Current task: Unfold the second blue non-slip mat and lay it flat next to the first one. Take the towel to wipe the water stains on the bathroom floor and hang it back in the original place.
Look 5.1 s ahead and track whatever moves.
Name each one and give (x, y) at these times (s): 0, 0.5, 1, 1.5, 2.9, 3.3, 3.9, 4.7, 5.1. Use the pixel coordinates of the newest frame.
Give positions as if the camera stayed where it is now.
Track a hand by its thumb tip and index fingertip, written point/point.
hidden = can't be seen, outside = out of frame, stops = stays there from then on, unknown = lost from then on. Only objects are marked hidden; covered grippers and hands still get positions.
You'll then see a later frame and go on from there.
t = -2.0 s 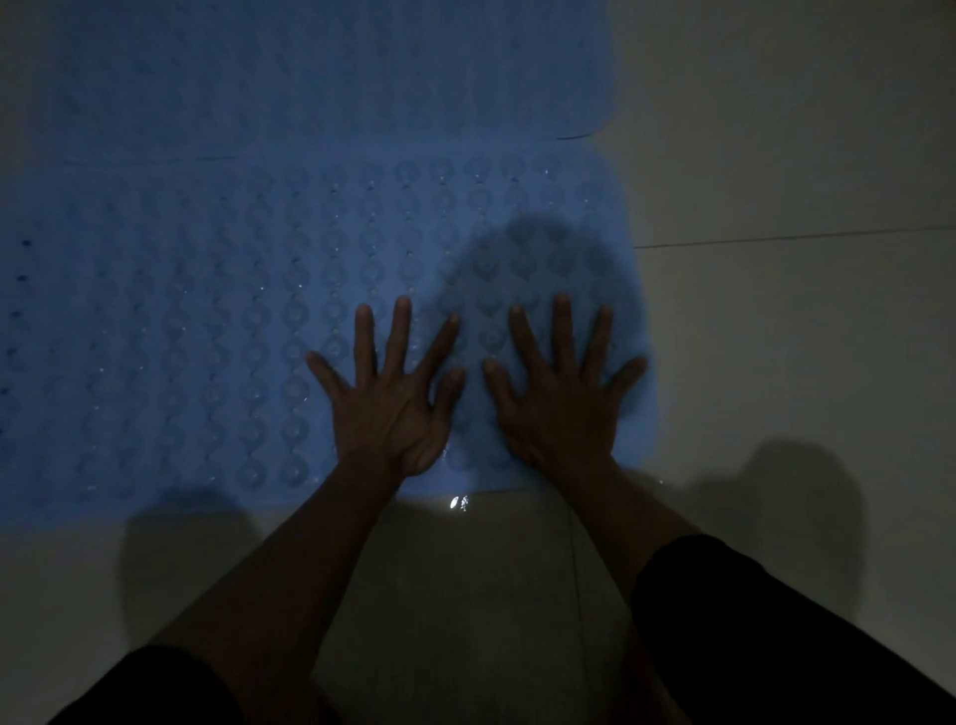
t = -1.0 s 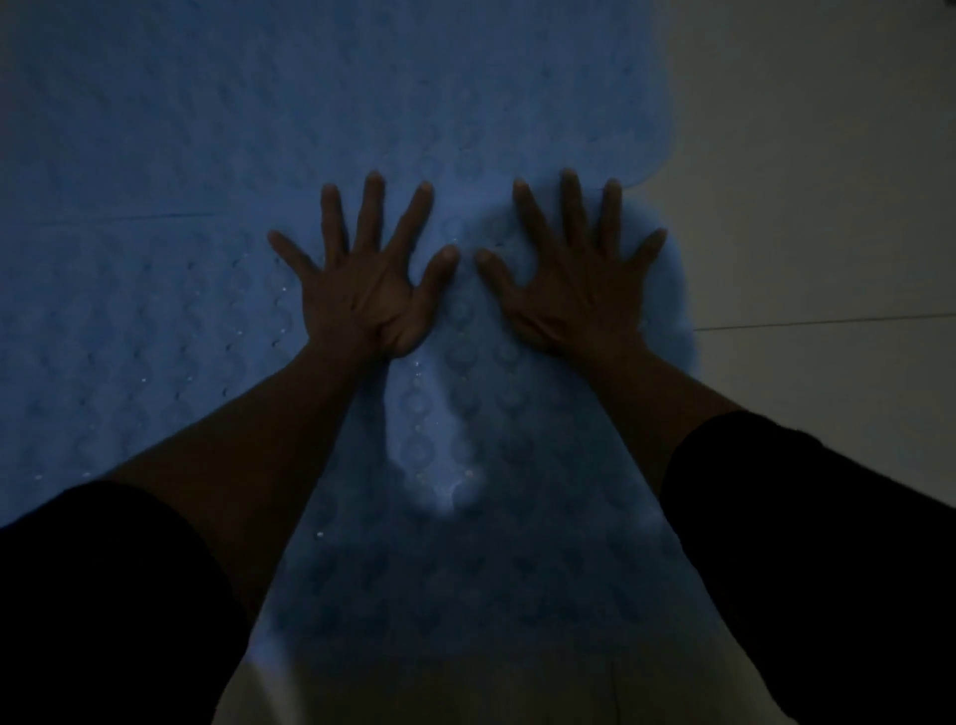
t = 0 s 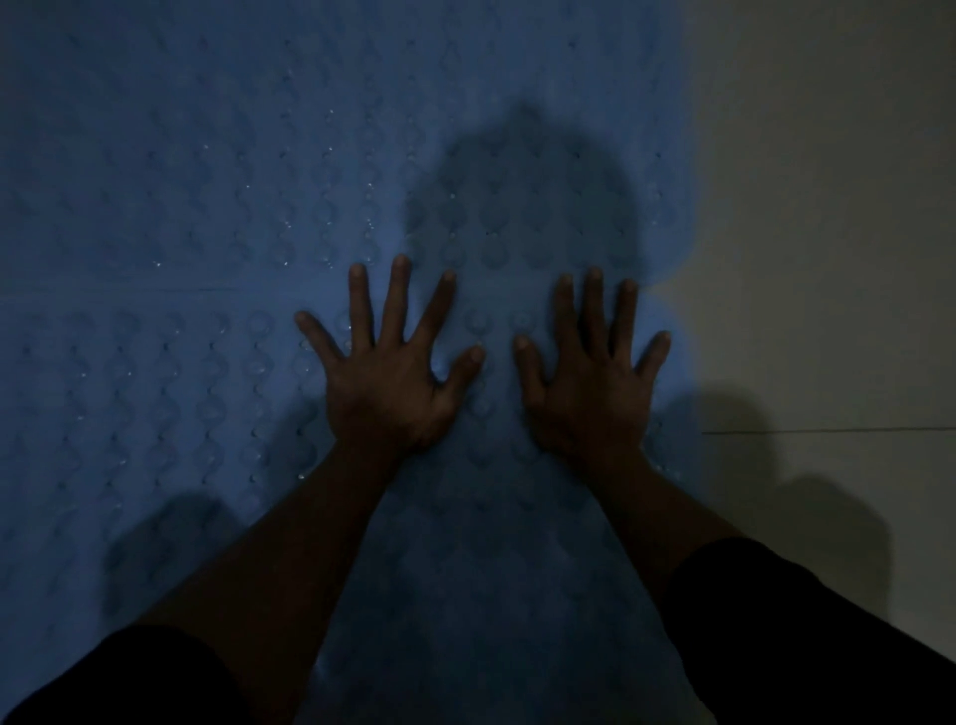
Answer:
left hand: (475, 347)/(441, 274) (361, 426)/(317, 361) (355, 431)/(317, 368) (318, 469)/(294, 384) unknown
right hand: (526, 343)/(573, 282) (516, 352)/(554, 296) (433, 426)/(458, 360) (418, 431)/(454, 357) unknown

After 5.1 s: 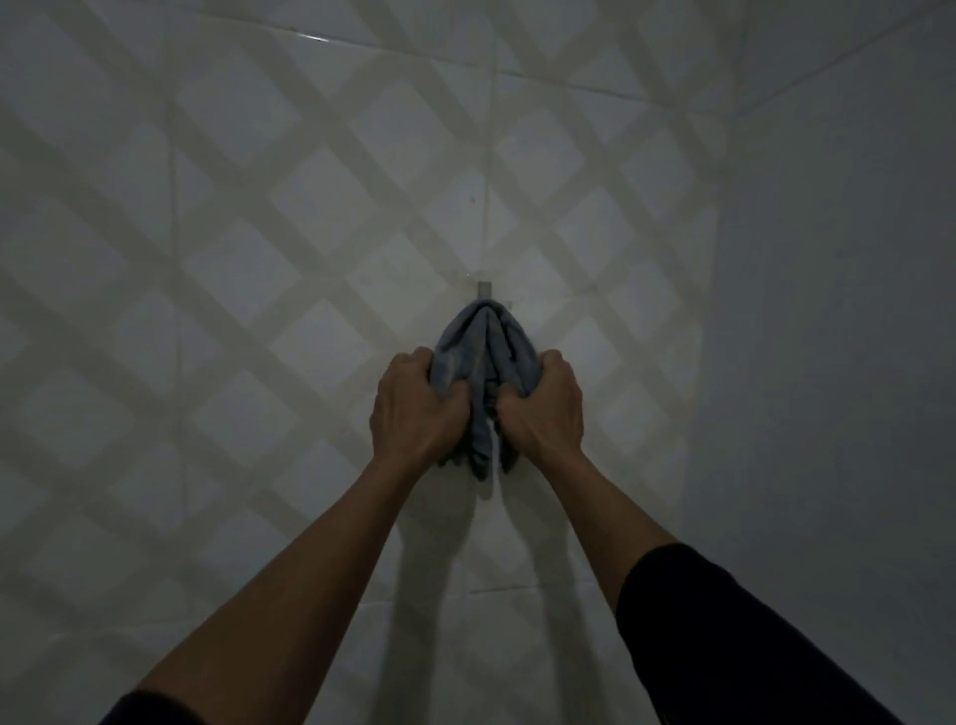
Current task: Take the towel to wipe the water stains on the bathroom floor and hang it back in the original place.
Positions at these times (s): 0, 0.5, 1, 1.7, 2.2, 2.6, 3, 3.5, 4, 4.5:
gray-blue towel: (484, 374) (484, 368) (513, 513) outside outside outside outside outside outside outside
left hand: (462, 375)/(442, 387) (419, 358)/(420, 355) (493, 503)/(456, 499) outside outside outside outside outside outside outside
right hand: (505, 387)/(524, 381) (549, 371)/(545, 356) (572, 442)/(589, 473) outside outside outside outside outside outside outside

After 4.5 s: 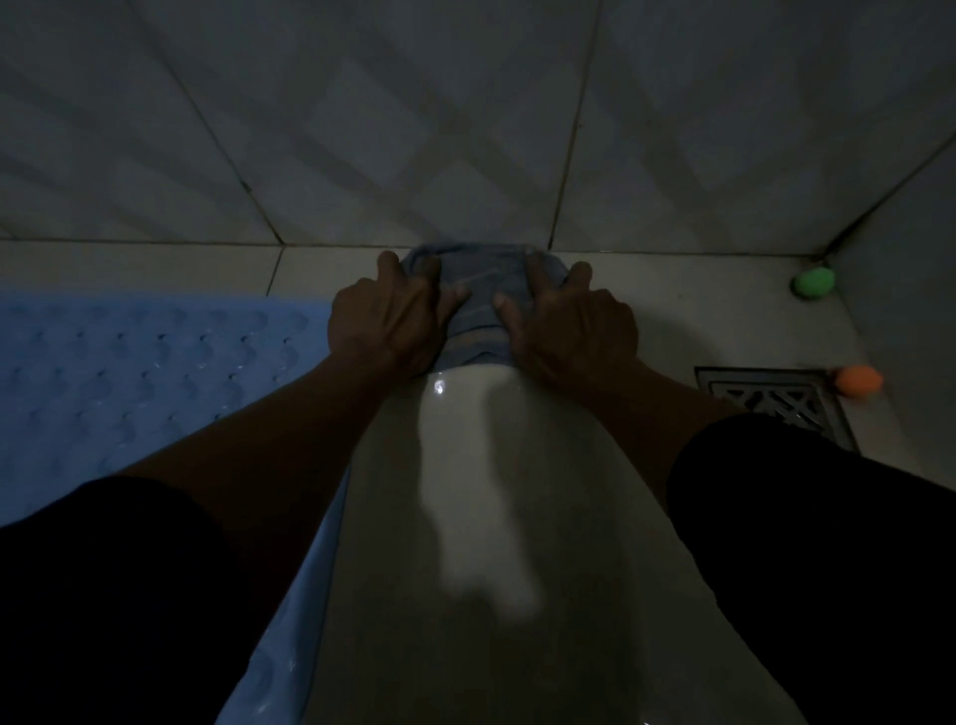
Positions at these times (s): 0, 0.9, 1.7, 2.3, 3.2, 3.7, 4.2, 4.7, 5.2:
gray-blue towel: (481, 305) (466, 401) (442, 553) (437, 719) outside outside outside hidden hidden
left hand: (461, 309)/(437, 260) (439, 417)/(413, 351) (411, 561)/(369, 481) outside/(347, 630) outside outside outside unknown
right hand: (500, 295)/(534, 245) (487, 400)/(532, 328) (470, 563)/(535, 469) outside/(536, 614) outside outside outside unknown

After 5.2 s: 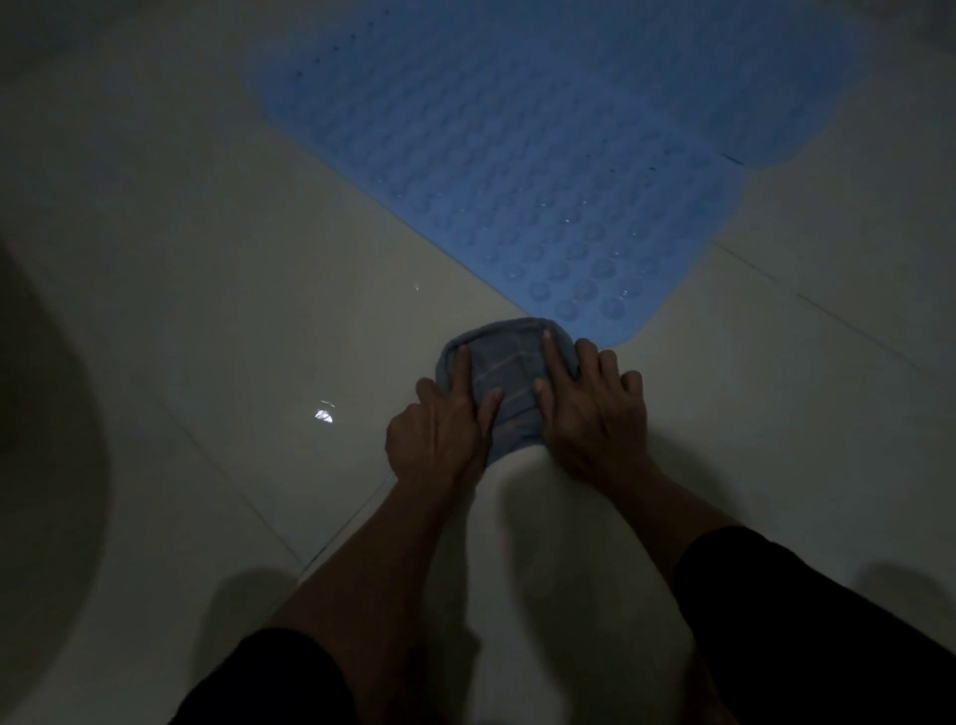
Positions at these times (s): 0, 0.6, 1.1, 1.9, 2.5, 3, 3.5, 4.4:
gray-blue towel: (508, 383) (454, 337) (384, 277) (327, 231) (257, 179) (223, 144) (201, 105) (297, 8)
left hand: (497, 387)/(457, 342) (437, 336)/(400, 302) (363, 276)/(324, 268) (312, 229)/(273, 220) (242, 178)/(196, 167) (215, 146)/(161, 137) (185, 95)/(146, 78) outside
right hand: (546, 377)/(565, 335) (478, 318)/(492, 282) (404, 257)/(414, 218) (344, 213)/(349, 176) (268, 154)/(274, 131) (235, 122)/(240, 103) (213, 87)/(229, 68) (297, 4)/outside

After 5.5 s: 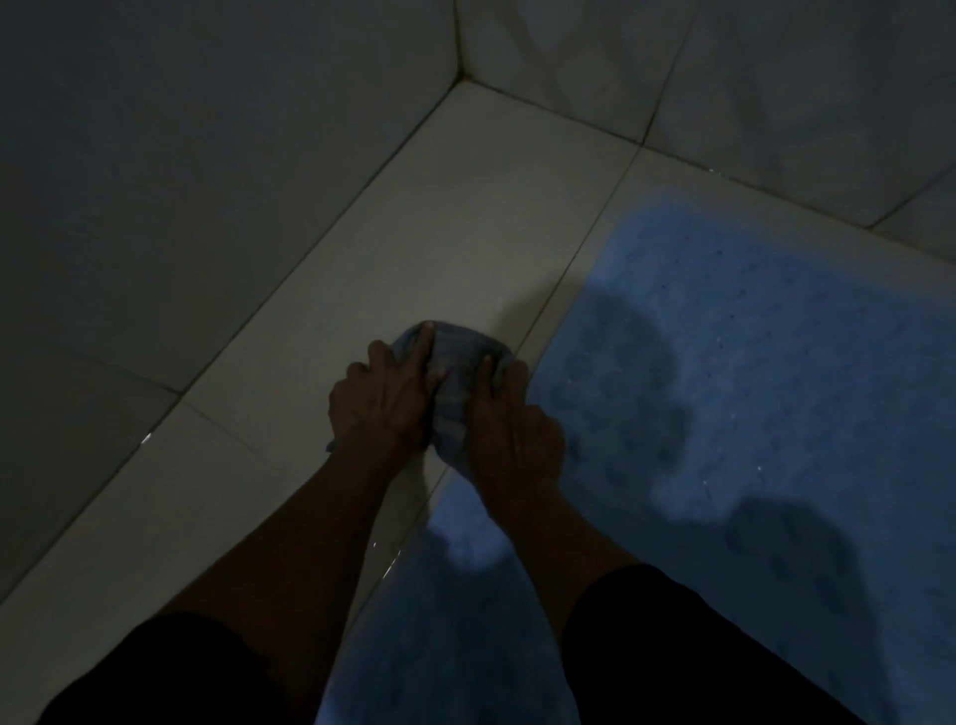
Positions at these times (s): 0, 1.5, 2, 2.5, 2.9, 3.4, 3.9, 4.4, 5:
gray-blue towel: (453, 389) (568, 228) (580, 204) (618, 178) (684, 201) (789, 237) (867, 274) (896, 284) (938, 304)
left hand: (446, 375)/(425, 315) (559, 213)/(539, 177) (576, 191)/(554, 158) (603, 173)/(590, 124) (683, 172)/(648, 155) (787, 213)/(743, 188) (881, 241)/(822, 212) (897, 255)/(852, 215) (896, 262)/(859, 273)
right hand: (466, 428)/(492, 385) (562, 260)/(618, 206) (577, 228)/(632, 183) (628, 191)/(662, 156) (715, 195)/(729, 170) (825, 226)/(841, 204) (907, 268)/(910, 245) (935, 274)/(949, 252) outside

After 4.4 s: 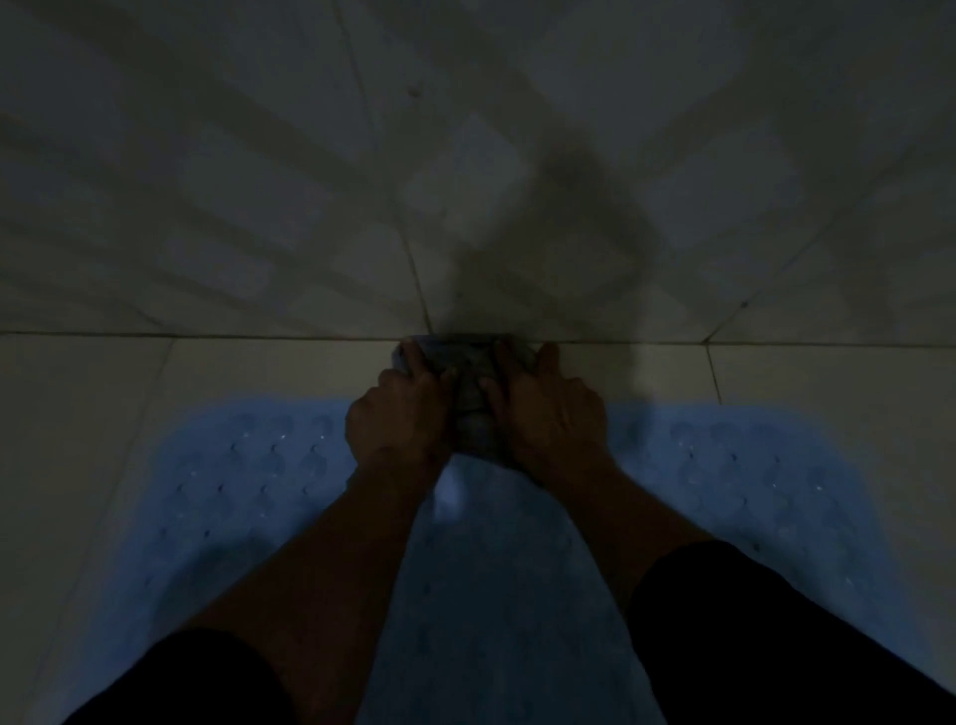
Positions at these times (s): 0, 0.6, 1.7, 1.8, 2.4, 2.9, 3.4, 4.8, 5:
gray-blue towel: (468, 393) (517, 392) (788, 393) (809, 393) (942, 403) outside outside (769, 407) (786, 405)
left hand: (449, 368)/(402, 336) (462, 368)/(452, 377) (762, 420)/(714, 409) (797, 375)/(727, 355) (941, 407)/(884, 362) outside outside (745, 310)/(712, 349) (747, 298)/(733, 349)
right hand: (485, 378)/(501, 337) (527, 374)/(541, 339) (812, 379)/(811, 338) (840, 379)/(840, 338) outside outside outside (807, 326)/(760, 368) (822, 317)/(782, 360)

